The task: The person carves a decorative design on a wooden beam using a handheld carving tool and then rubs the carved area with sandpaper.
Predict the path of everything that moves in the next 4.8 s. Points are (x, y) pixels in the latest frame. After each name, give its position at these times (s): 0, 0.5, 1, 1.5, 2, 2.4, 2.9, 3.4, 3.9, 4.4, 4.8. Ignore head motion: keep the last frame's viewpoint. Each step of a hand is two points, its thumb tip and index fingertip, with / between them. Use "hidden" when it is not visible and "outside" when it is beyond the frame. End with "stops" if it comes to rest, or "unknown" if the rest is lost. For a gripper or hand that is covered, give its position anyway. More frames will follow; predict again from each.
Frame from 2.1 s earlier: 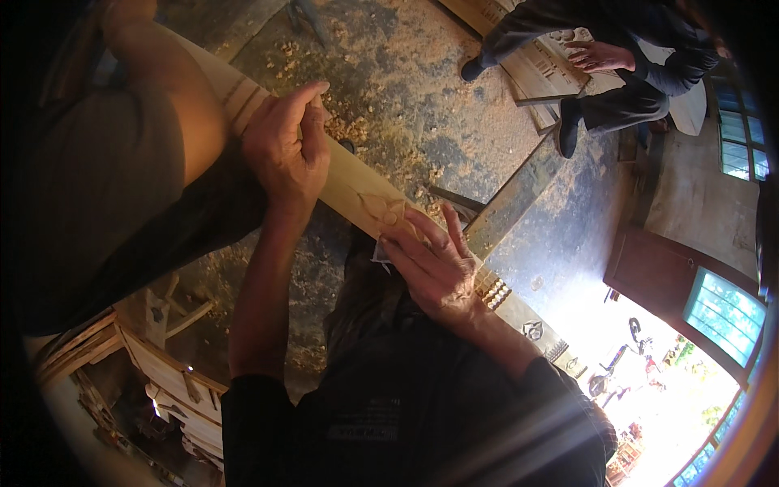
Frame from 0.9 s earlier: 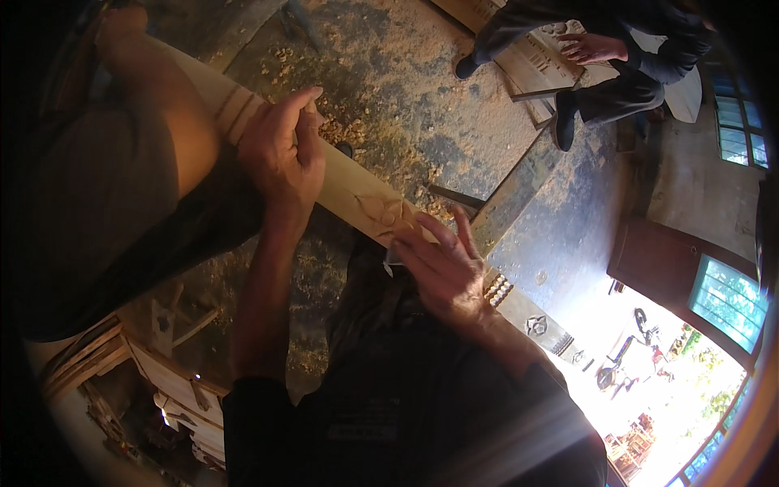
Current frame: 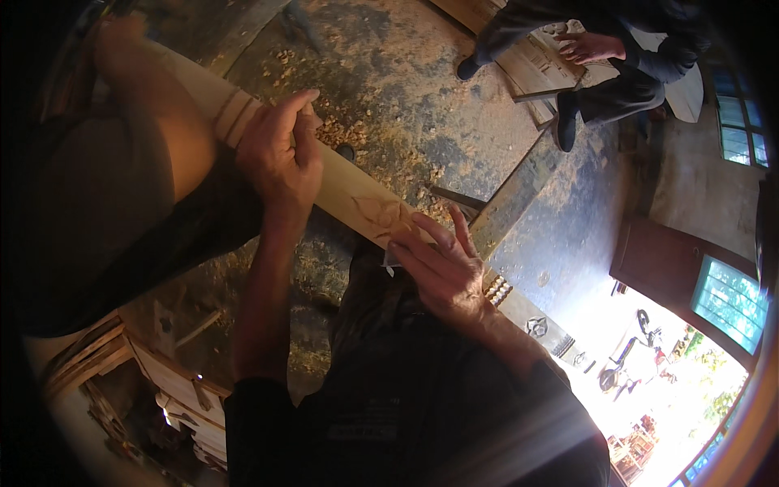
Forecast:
folded grey sandpaper: (392, 258) (416, 263) (401, 257) (396, 297) (395, 300) (396, 293) (404, 288) (407, 274) (421, 250) (415, 252) (415, 255)
left hand: (305, 110)/(315, 90) (305, 108)/(313, 91) (305, 107)/(313, 92) (302, 109)/(313, 91) (299, 108)/(308, 91) (365, 256)/(361, 241) (394, 291)/(398, 279) (399, 271)/(405, 262) (358, 164)/(357, 157) (365, 135)/(364, 130) (363, 138)/(361, 130)
right hand: (414, 265)/(398, 245) (435, 271)/(419, 251) (422, 265)/(406, 249) (415, 300)/(401, 284) (410, 307)/(403, 294) (411, 304)/(404, 290) (416, 301)/(411, 283) (419, 301)/(411, 271) (444, 277)/(422, 250) (447, 262)/(419, 244) (450, 260)/(416, 245)

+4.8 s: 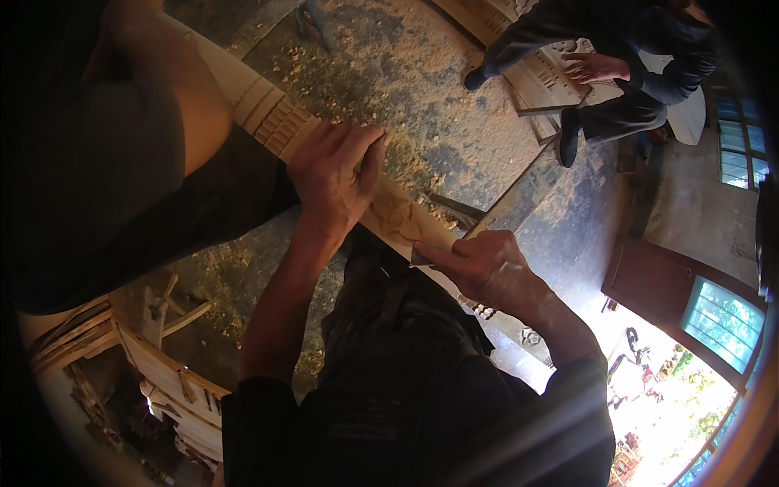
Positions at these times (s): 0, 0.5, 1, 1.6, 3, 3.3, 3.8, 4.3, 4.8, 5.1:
folded grey sandpaper: (420, 257) (421, 259) (398, 253) (413, 257) (415, 260) (398, 256) (383, 250) (387, 250) (396, 256) (387, 250)
right hand: (453, 264)/(422, 246) (448, 264)/(419, 251) (428, 263)/(401, 246) (432, 266)/(415, 249) (440, 272)/(421, 249) (425, 270)/(404, 244) (418, 272)/(398, 238) (420, 267)/(396, 240) (423, 274)/(406, 242) (414, 274)/(398, 237)

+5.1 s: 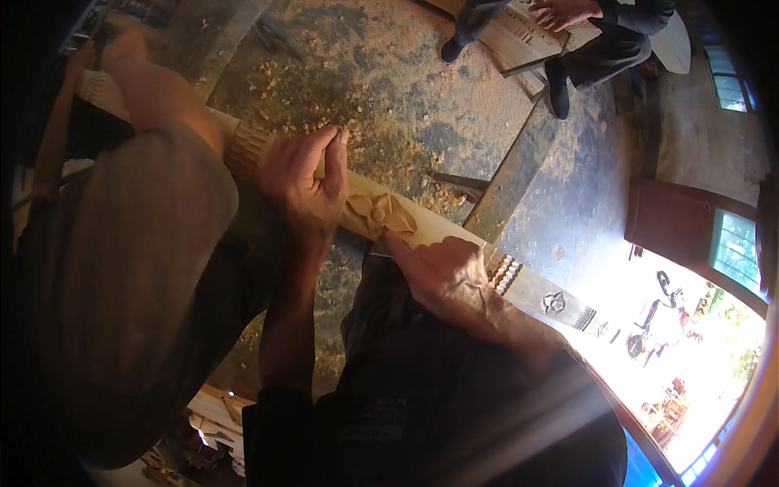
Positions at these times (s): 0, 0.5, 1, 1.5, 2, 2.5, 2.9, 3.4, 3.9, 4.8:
folded grey sandpaper: (381, 247) (379, 246) (394, 248) (387, 250) (379, 249) (404, 249) (383, 252) (452, 241) (524, 194) (440, 232)
left hand: (342, 133)/(335, 129) (340, 134)/(335, 130) (341, 134)/(334, 129) (342, 134)/(335, 130) (341, 133)/(334, 130) (341, 135)/(335, 131) (340, 135)/(333, 129) (339, 135)/(332, 128) (330, 134)/(326, 129) (408, 209)/(412, 190)
right hand: (414, 265)/(389, 232) (411, 269)/(390, 234) (426, 269)/(400, 235) (416, 263)/(393, 231) (414, 269)/(389, 233) (440, 266)/(412, 233) (435, 257)/(408, 235) (451, 251)/(438, 233) (521, 193)/(509, 190) (438, 232)/(428, 225)

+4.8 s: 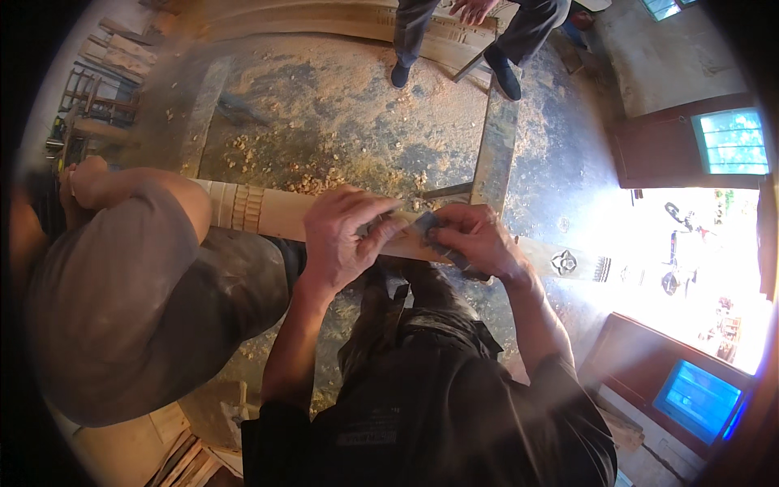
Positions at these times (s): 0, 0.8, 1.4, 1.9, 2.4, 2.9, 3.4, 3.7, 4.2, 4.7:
folded grey sandpaper: (433, 231) (426, 226) (423, 227) (403, 221) (418, 226) (414, 224) (402, 217) (403, 216) (402, 217) (420, 224)
left hand: (397, 218)/(395, 200) (370, 195)/(370, 188) (319, 170)/(318, 164) (320, 172)/(319, 167) stops
right hand: (431, 232)/(422, 230) (418, 227)/(422, 214) (411, 228)/(419, 219) (404, 222)/(405, 215) (409, 223)/(415, 217) (404, 223)/(406, 211) (396, 218)/(396, 205) (394, 216)/(392, 204) (393, 217)/(393, 202) (408, 223)/(405, 210)

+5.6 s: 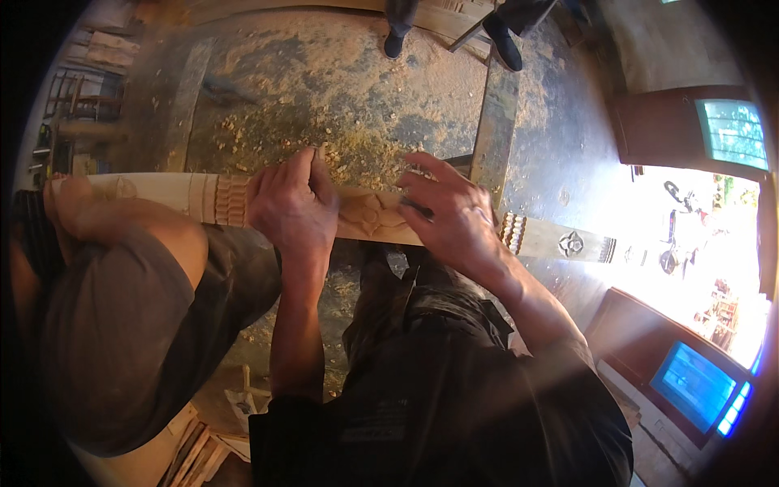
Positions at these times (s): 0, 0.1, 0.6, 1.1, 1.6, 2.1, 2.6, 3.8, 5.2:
folded grey sandpaper: (417, 208) (425, 211) (420, 212) (398, 202) (485, 184) (429, 211) (427, 218) (403, 203) (402, 198)
right hand: (406, 207)/(405, 188) (415, 209)/(414, 195) (411, 208)/(411, 195) (393, 196)/(392, 180) (476, 185)/(469, 171) (417, 215)/(416, 192) (415, 214)/(414, 194) (402, 202)/(403, 191) (392, 192)/(392, 181)

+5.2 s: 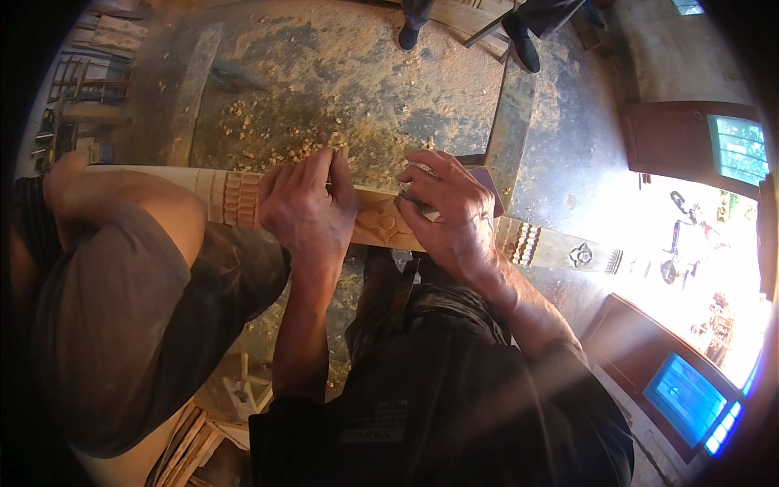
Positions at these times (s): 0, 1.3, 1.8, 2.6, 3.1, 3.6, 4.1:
folded grey sandpaper: (416, 205) (415, 207) (437, 218) (425, 209) (409, 279) (380, 260) (385, 278)
left hand: (334, 153)/(330, 154) (334, 154)/(330, 157) (334, 154)/(330, 157) (329, 155)/(323, 153) (315, 179)/(313, 169) (366, 266)/(366, 266) (363, 261)/(365, 257)
right hand: (406, 197)/(407, 186) (413, 207)/(409, 194) (426, 211)/(429, 204) (416, 205)/(425, 199) (408, 273)/(411, 276) (384, 263)/(385, 269) (401, 271)/(396, 262)

